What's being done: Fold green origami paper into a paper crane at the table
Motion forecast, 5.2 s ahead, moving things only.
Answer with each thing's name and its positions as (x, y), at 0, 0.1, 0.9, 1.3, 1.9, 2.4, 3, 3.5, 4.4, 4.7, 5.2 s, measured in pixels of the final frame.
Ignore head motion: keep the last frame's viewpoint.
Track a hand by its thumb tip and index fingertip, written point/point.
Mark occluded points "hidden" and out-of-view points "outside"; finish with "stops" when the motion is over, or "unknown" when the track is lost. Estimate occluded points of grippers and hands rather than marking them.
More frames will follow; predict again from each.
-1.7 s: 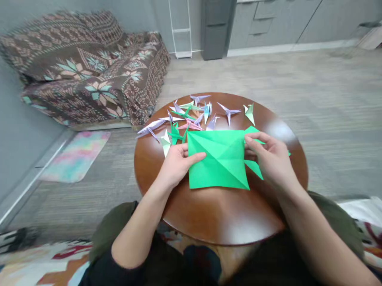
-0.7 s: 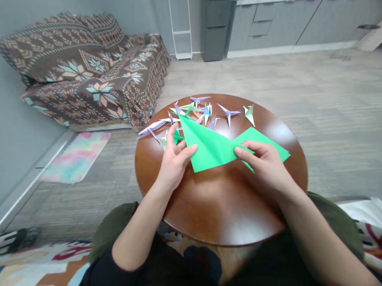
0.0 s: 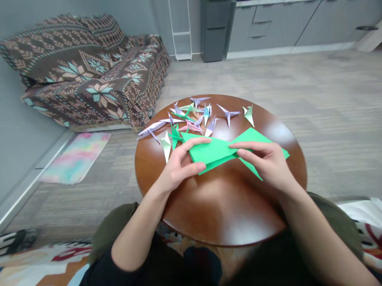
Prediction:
creased green origami paper: (210, 153) (211, 155) (202, 159) (201, 159) (202, 159) (222, 162) (216, 171) (235, 203) (237, 205) (238, 207) (235, 204)
left hand: (207, 168)/(212, 142) (213, 179)/(216, 144) (206, 152)/(199, 160) (207, 150)/(192, 162) (205, 149)/(190, 160) (219, 168)/(223, 159) (215, 164)/(215, 166) (232, 176)/(224, 180) (228, 166)/(221, 164) (234, 165)/(222, 168) (230, 161)/(219, 165)
right hand: (233, 151)/(229, 148) (235, 149)/(231, 149) (225, 161)/(227, 163) (222, 161)/(237, 167) (223, 159)/(235, 158) (222, 164)/(222, 157) (230, 152)/(233, 145) (225, 165)/(230, 160) (216, 172)/(224, 178) stops

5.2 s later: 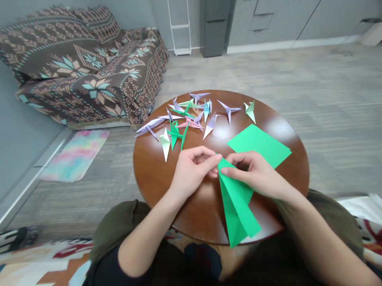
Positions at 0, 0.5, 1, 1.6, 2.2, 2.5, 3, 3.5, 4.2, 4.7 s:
left hand: (231, 159)/(220, 163) (234, 162)/(222, 166) (231, 161)/(221, 166) (230, 163)/(222, 164) (230, 163)/(221, 164) (212, 148)/(210, 152) (229, 158)/(218, 163) (235, 165)/(220, 174) (234, 166)/(220, 173) (223, 172)/(215, 173)
right hand: (218, 172)/(226, 179) (217, 173)/(227, 180) (217, 174)/(235, 179) (218, 172)/(229, 178) (218, 173)/(226, 179) (218, 177)/(234, 182) (217, 176)/(228, 181) (219, 173)/(234, 177) (219, 174)/(227, 178) (217, 180)/(228, 183)

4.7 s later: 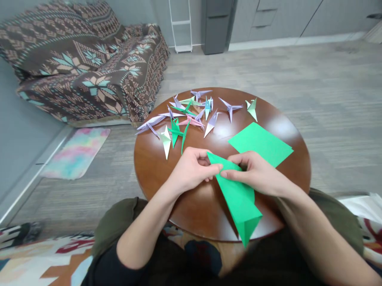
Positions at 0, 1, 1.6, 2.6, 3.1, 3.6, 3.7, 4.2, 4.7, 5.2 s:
creased green origami paper: (238, 195) (229, 187) (225, 184) (228, 187) (238, 152) (210, 158) (209, 156) (214, 158) (227, 167) (228, 175)
left hand: (224, 170)/(216, 170) (231, 170)/(225, 166) (225, 174)/(221, 175) (191, 148)/(190, 150) (229, 161)/(218, 147) (212, 146)/(212, 152) (210, 146)/(213, 146) (214, 150)/(217, 149) (215, 167)/(207, 152) (214, 165)/(203, 160)
right hand: (218, 178)/(229, 181) (221, 179)/(225, 178) (223, 179)/(224, 181) (226, 185)/(228, 186) (239, 152)/(242, 148) (220, 169)/(213, 173) (220, 168)/(214, 173) (223, 165)/(222, 170) (233, 163)/(239, 173) (236, 168)/(243, 179)

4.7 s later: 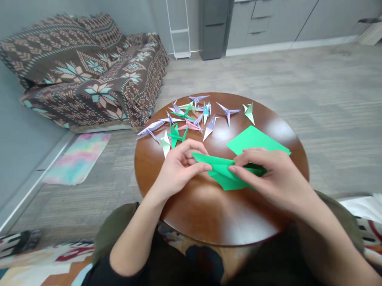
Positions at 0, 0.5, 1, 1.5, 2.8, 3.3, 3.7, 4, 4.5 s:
creased green origami paper: (225, 171) (227, 179) (226, 179) (222, 177) (226, 179) (240, 193) (242, 206) (243, 213) (247, 219)
left hand: (214, 171)/(205, 156) (212, 169)/(202, 164) (203, 156)/(193, 150) (219, 167)/(214, 165) (207, 156)/(206, 155) (218, 167)/(212, 165) (235, 182)/(219, 175) (236, 186)/(221, 179) (240, 192)/(225, 173)
right hand: (231, 167)/(237, 176) (234, 172)/(241, 183) (235, 172)/(243, 185) (228, 175)/(225, 168) (230, 174)/(231, 185) (230, 176)/(233, 189) (230, 167)/(231, 177) (227, 172)/(228, 181) (225, 168)/(230, 177)

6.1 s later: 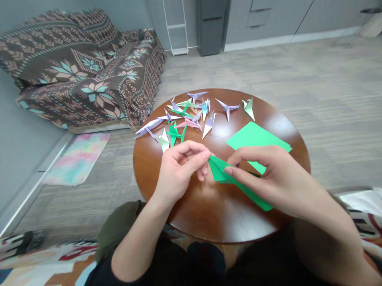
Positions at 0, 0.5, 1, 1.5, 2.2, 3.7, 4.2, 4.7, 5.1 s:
creased green origami paper: (233, 178) (233, 180) (231, 180) (231, 179) (228, 174) (226, 177) (226, 179) (226, 184) (226, 186)
left hand: (212, 154)/(209, 156) (220, 160)/(215, 159) (215, 157)/(210, 160) (213, 156)/(209, 158) (224, 164)/(208, 172) (231, 176)/(224, 171) (229, 177)/(224, 174) (225, 183)/(219, 180) (221, 182)/(216, 183)
right hand: (226, 171)/(229, 181) (225, 170)/(227, 180) (225, 170)/(227, 181) (225, 169)/(228, 181) (224, 168)/(228, 176) (223, 173)/(229, 181) (219, 175)/(228, 184) stops

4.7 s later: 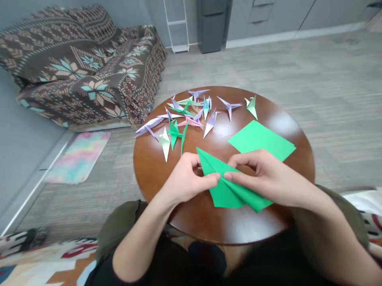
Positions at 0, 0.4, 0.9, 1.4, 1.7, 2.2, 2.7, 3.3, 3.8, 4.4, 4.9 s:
creased green origami paper: (229, 185) (229, 186) (233, 197) (236, 197) (232, 178) (231, 176) (221, 178) (213, 149) (210, 146) (213, 146) (222, 172)
left hand: (228, 184)/(221, 181) (224, 183)/(218, 184) (210, 175)/(210, 173) (193, 154)/(193, 157) (215, 167)/(209, 161) (222, 161)/(213, 162) (216, 154)/(213, 149) (194, 142)/(191, 138) (198, 146)/(194, 141) (201, 150)/(195, 140) (211, 160)/(206, 143)
right hand: (219, 179)/(234, 187) (221, 178)/(233, 187) (224, 189)/(239, 197) (226, 189)/(238, 196) (225, 174)/(234, 180) (223, 167)/(230, 177) (216, 168)/(216, 169) (232, 151)/(232, 144) (234, 152)/(231, 138) (229, 154)/(231, 149) (230, 153)/(228, 143)

